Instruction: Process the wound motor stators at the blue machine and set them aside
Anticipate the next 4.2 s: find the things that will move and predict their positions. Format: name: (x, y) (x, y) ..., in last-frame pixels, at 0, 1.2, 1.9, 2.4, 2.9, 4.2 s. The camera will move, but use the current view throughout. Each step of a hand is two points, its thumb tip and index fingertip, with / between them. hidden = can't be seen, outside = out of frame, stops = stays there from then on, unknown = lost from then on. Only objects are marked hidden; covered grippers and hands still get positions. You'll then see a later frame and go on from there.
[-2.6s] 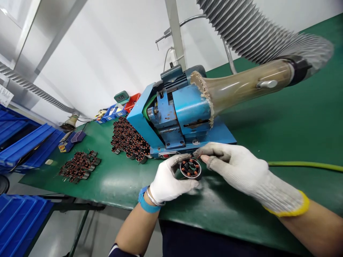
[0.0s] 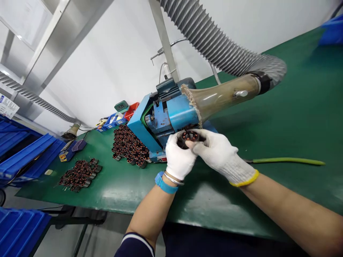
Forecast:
copper-wound motor stator: (190, 138) (196, 162) (192, 162) (190, 146) (189, 137) (194, 159)
left hand: (203, 147)/(187, 136) (210, 176)/(197, 154) (201, 166)/(186, 155) (206, 150)/(187, 141) (206, 137)/(187, 134) (207, 163)/(190, 152)
right hand: (187, 146)/(184, 137) (208, 139)/(212, 145) unknown

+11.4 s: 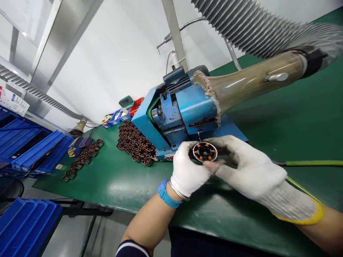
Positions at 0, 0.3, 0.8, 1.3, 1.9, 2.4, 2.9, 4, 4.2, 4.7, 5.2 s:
copper-wound motor stator: (205, 153) (199, 154) (195, 155) (199, 156) (209, 142) (203, 132) (202, 131) (200, 153) (200, 153) (205, 152) (203, 136)
left hand: (223, 160)/(202, 145) (216, 160)/(195, 146) (212, 156)/(191, 146) (216, 160)/(197, 146) (234, 145)/(206, 135) (226, 133)/(205, 128) (223, 131)/(206, 128) (222, 159)/(196, 146) (219, 163)/(199, 143) (214, 162)/(199, 139) (215, 142)/(198, 131)
right hand: (204, 158)/(204, 143) (208, 158)/(205, 150) (207, 157)/(207, 145) (206, 147)/(211, 148) (202, 147)/(204, 134) (200, 135)/(197, 128) (199, 132)/(199, 127) (211, 156)/(202, 149) (217, 144)/(212, 143) (222, 133)/(226, 131) (197, 138)/(195, 128)

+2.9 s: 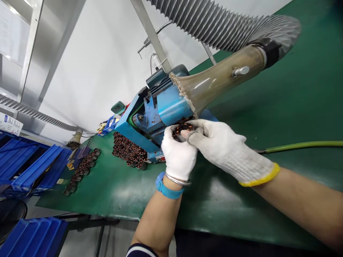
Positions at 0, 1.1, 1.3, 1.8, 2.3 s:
copper-wound motor stator: (183, 131) (183, 153) (183, 153) (189, 151) (185, 135)
left hand: (200, 129)/(185, 128) (203, 156)/(180, 147) (201, 161)/(182, 143) (197, 159)/(182, 139) (197, 140)/(180, 131)
right hand: (180, 133)/(181, 126) (191, 155)/(185, 149) (196, 143)/(193, 142) (200, 131)/(205, 128) (179, 139)/(177, 128)

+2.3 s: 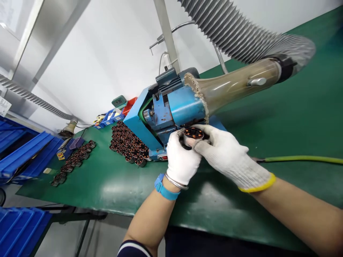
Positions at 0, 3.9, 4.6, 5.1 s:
copper-wound motor stator: hidden (150, 179) (194, 155) (189, 155)
left hand: (204, 142)/(188, 131) (165, 187)/(152, 171) (200, 174)/(193, 145) (208, 165)/(186, 150)

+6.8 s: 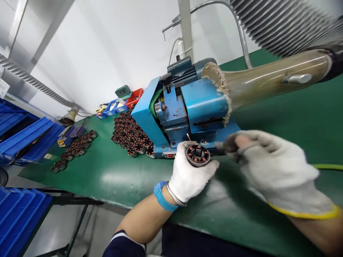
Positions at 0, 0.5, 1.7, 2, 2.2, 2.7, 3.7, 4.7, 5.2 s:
copper-wound motor stator: (198, 155) (206, 160) (207, 132) (210, 141) (208, 133) (206, 159) (206, 135) (135, 187) hidden
left hand: (220, 163)/(198, 148) (222, 164)/(201, 147) (240, 134)/(208, 127) (238, 144)/(209, 132) (239, 139)/(208, 130) (231, 165)/(202, 148) (224, 137)/(201, 128) (145, 189)/(137, 179) (142, 160)/(135, 157)
right hand: (228, 136)/(227, 141) (234, 126)/(240, 135) (205, 133)/(201, 126) (207, 141)/(207, 130) (206, 137)/(207, 128) (228, 141)/(230, 147) (211, 131)/(206, 127) unknown

